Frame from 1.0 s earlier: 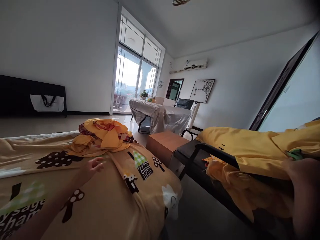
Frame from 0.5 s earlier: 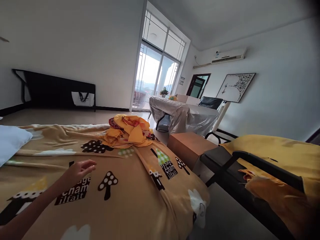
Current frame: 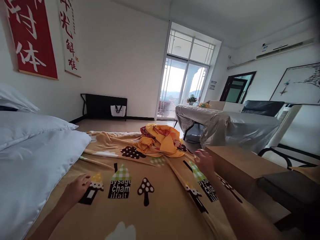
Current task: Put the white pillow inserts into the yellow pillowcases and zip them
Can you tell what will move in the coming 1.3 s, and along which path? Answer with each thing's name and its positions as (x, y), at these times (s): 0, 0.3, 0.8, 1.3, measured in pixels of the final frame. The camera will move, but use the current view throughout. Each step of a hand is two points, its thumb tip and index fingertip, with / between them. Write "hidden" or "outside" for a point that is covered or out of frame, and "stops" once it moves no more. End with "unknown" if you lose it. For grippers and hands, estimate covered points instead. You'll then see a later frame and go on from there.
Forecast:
left hand: (89, 180)/(90, 177) (95, 189)/(96, 181) stops

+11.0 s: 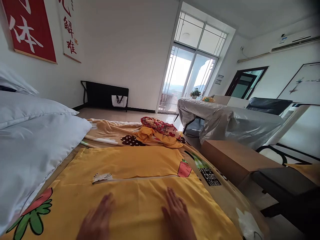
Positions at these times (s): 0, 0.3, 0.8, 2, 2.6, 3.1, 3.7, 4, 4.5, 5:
right hand: (166, 208)/(165, 193) (137, 197)/(135, 182) (138, 198)/(136, 183) (153, 190)/(153, 176) (159, 155)/(160, 151) unknown

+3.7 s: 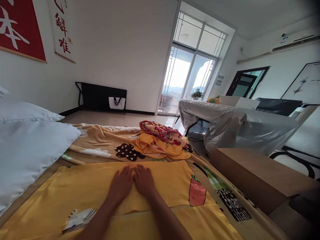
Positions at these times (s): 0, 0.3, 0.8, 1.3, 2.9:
left hand: (129, 177)/(130, 170) (82, 183)/(83, 173) (107, 176)/(114, 168) (129, 181)/(130, 172) (83, 175)/(86, 167)
right hand: (137, 173)/(135, 168) (169, 173)/(169, 167) (154, 171)/(151, 164) (133, 176)/(130, 170) (178, 169)/(176, 162)

